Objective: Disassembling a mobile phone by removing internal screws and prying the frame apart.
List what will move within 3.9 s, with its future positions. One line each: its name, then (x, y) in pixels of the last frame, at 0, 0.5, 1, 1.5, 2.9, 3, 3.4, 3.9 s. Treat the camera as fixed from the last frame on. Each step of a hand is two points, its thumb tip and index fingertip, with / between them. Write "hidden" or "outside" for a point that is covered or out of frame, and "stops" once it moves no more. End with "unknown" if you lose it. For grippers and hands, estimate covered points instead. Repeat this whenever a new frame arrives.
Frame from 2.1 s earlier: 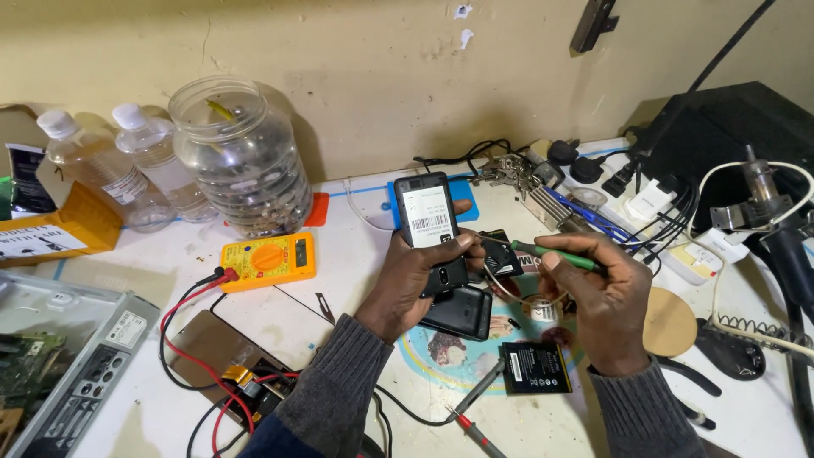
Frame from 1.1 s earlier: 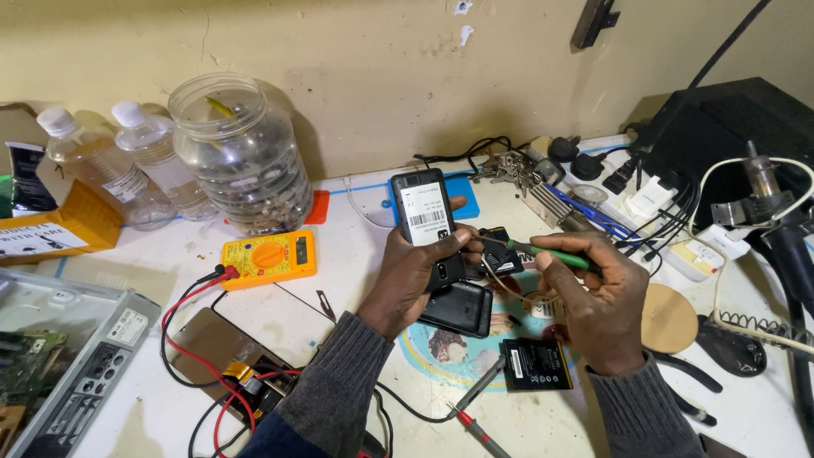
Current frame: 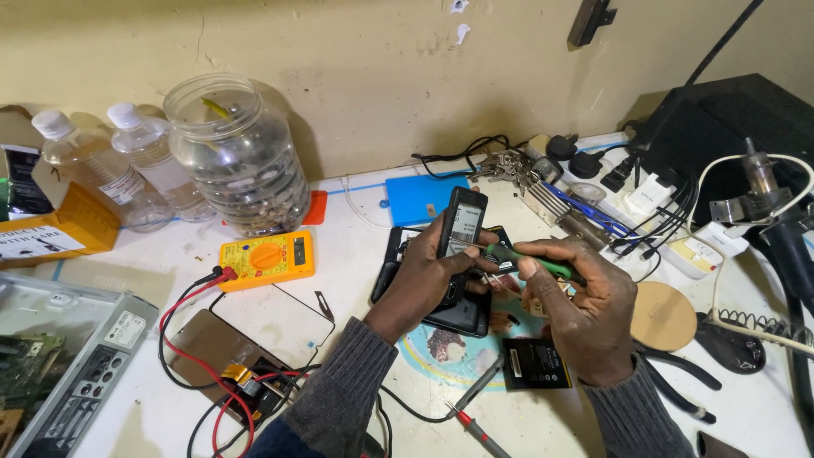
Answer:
black mobile phone with white label: (459, 242) (459, 242) (455, 235) (452, 235) (455, 231) (435, 231) (360, 211) (374, 213)
green-handled screwdriver: (527, 260) (525, 259) (517, 253) (514, 253) (518, 255) (535, 240) (479, 291) (465, 296)
left hand: (481, 247)/(482, 208) (479, 246)/(480, 205) (469, 230)/(455, 196) (468, 225)/(446, 191) (463, 225)/(448, 194) (448, 222)/(448, 199) (373, 192)/(368, 182) (395, 195)/(394, 181)
right hand: (526, 262)/(522, 250) (527, 260)/(522, 249) (533, 256)/(530, 242) (528, 257)/(520, 240) (528, 261)/(517, 242) (544, 249)/(537, 231) (473, 296)/(466, 287) (464, 299)/(456, 291)

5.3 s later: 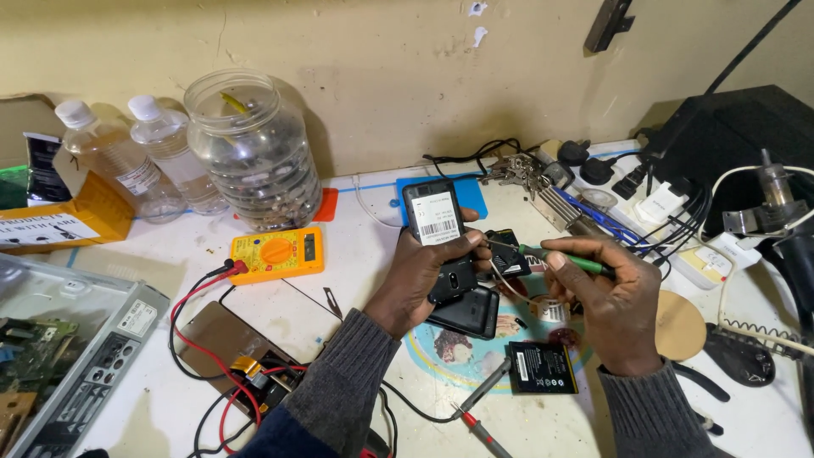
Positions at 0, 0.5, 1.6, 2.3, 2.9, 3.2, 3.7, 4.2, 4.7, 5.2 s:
black mobile phone with white label: (439, 237) (439, 237) (481, 254) (482, 256) (485, 257) (486, 258) (491, 249) (488, 250) (482, 253) (474, 264)
green-handled screwdriver: (551, 256) (553, 256) (563, 245) (566, 245) (560, 250) (560, 250) (562, 245) (564, 239) (557, 239) (565, 236)
left hand: (478, 236)/(476, 214) (479, 237)/(477, 214) (497, 229)/(509, 191) (489, 228)/(503, 201) (488, 230)/(507, 209) (492, 229)/(510, 207) (493, 231)/(501, 184) (520, 246)/(511, 193) (512, 252)/(506, 199) (488, 226)/(498, 196)
right hand: (555, 254)/(552, 243) (554, 256)/(554, 244) (569, 251)/(572, 235) (579, 249)/(581, 234) (565, 253)/(568, 240) (564, 253)/(567, 240) (572, 260)/(580, 242) (576, 256)/(577, 230) (571, 250)/(565, 232) (572, 247)/(568, 227)

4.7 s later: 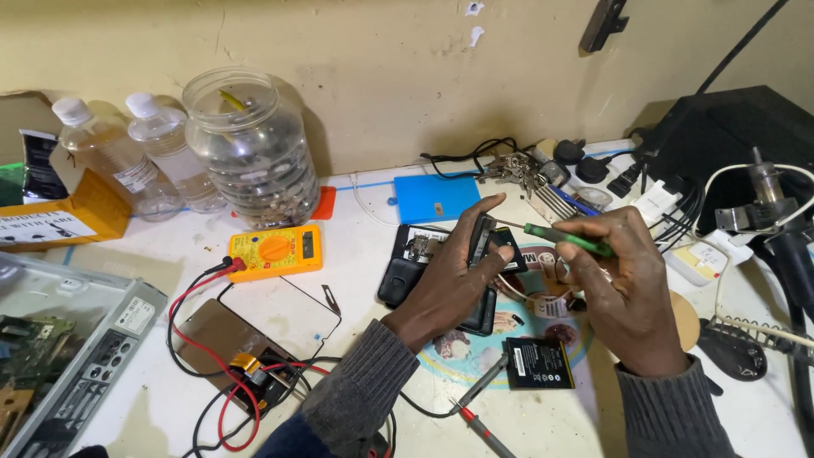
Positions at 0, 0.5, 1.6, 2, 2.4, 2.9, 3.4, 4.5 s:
black mobile phone with white label: (480, 248) (472, 259) (448, 175) (435, 200) (447, 206) (441, 239) stops
green-handled screwdriver: (553, 234) (561, 231) (495, 286) (559, 261) (576, 250) (568, 251) (559, 253) (557, 251)
left hand: (510, 247)/(504, 195) (486, 221)/(495, 192) (416, 192)/(413, 188) (442, 225)/(454, 195) (471, 254)/(465, 203) (483, 240)/(469, 218) stops
right hand: (568, 245)/(562, 227) (568, 242)/(564, 223) (499, 284)/(493, 282) (562, 258)/(554, 254) (587, 249)/(577, 245) (580, 253)/(572, 248) (569, 254)/(562, 247) (565, 254)/(561, 244)

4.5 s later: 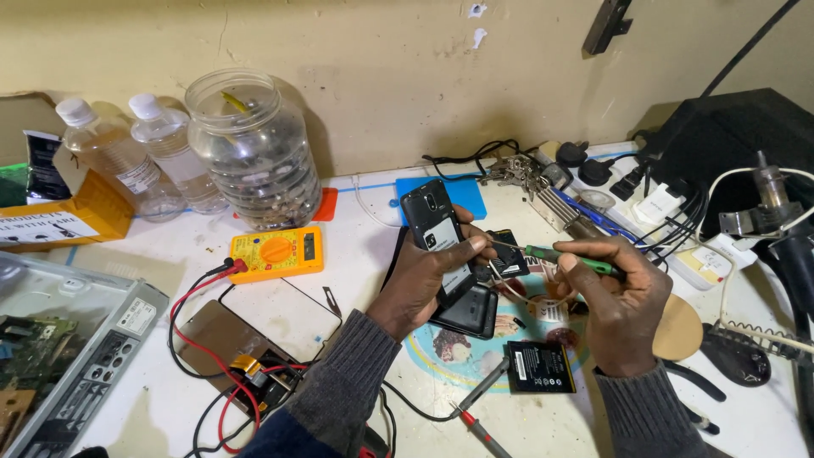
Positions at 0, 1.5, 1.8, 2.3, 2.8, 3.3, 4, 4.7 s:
black mobile phone with white label: (440, 239) (435, 240) (436, 239) (429, 237) (425, 236) (425, 238) (408, 231) (426, 241)
green-handled screwdriver: (558, 256) (512, 293) (510, 294) (498, 286) (495, 284) (493, 283) (499, 295) (532, 272)
left hand: (483, 241)/(470, 219) (403, 184)/(476, 201) (408, 185)/(475, 201) (409, 186)/(461, 193) (404, 185)/(456, 191) (405, 186)/(456, 193) (390, 183)/(430, 187) (453, 228)/(449, 196)
right hand: (566, 258)/(562, 249) (519, 294)/(510, 284) (516, 293)/(508, 284) (504, 294)/(497, 279) (505, 290)/(494, 280) (500, 292)/(491, 280) (496, 298)/(495, 292) (532, 277)/(529, 263)

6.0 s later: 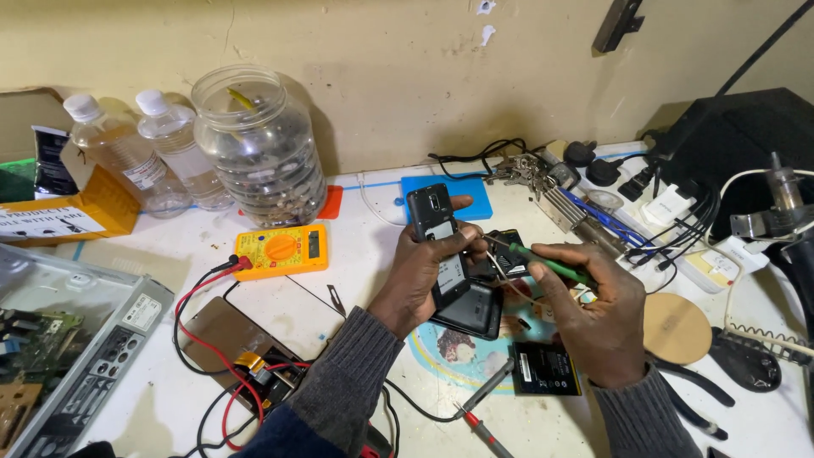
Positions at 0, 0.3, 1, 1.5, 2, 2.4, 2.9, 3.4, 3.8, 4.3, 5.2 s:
black mobile phone with white label: (440, 246) (438, 244) (423, 240) (428, 240) (427, 241) (434, 245) (445, 247) (443, 246) (443, 244) (441, 246) (435, 245)
green-handled screwdriver: (539, 261) (537, 259) (500, 303) (494, 304) (492, 305) (540, 264) (551, 259) (549, 260) (551, 260) (547, 261) (497, 306)
left hand: (475, 231)/(471, 200) (475, 228)/(469, 199) (428, 187)/(455, 195) (434, 188)/(460, 196) (433, 188)/(458, 197) (461, 225)/(469, 209) (485, 236)/(483, 214) (481, 235)/(480, 212) (481, 235)/(480, 211) (474, 222)/(476, 210) (443, 194)/(469, 204)
right hand: (537, 268)/(541, 251) (535, 268)/(536, 248) (500, 308)/(498, 296) (492, 309)/(490, 298) (491, 311)/(490, 301) (541, 273)/(548, 258) (550, 265)/(560, 253) (548, 267)/(557, 253) (548, 265)/(557, 253) (548, 265)/(554, 251) (494, 310)/(496, 299)

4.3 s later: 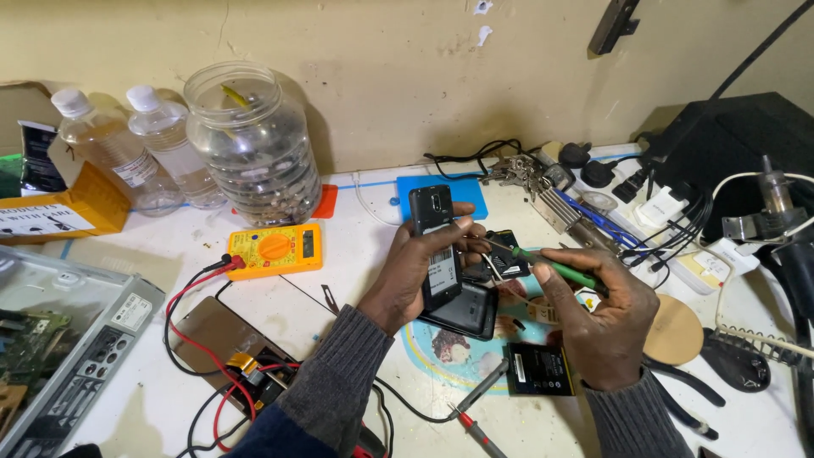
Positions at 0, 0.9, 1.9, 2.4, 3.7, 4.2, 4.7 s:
black mobile phone with white label: (438, 247) (431, 246) (418, 238) (420, 238) (441, 243) (438, 237) (434, 237)
green-handled screwdriver: (543, 262) (493, 308) (484, 299) (480, 293) (539, 262) (538, 261) (533, 265)
left hand: (470, 222)/(473, 211) (440, 194)/(466, 205) (425, 189)/(443, 200) (427, 191)/(444, 203) (457, 213)/(471, 209) (440, 199)/(461, 203) (445, 203)/(457, 190)
right hand: (544, 266)/(550, 253) (490, 311)/(492, 300) (495, 305)/(484, 293) (496, 294)/(493, 317) (540, 262)/(542, 249) (542, 260)/(540, 249) (535, 266)/(533, 253)

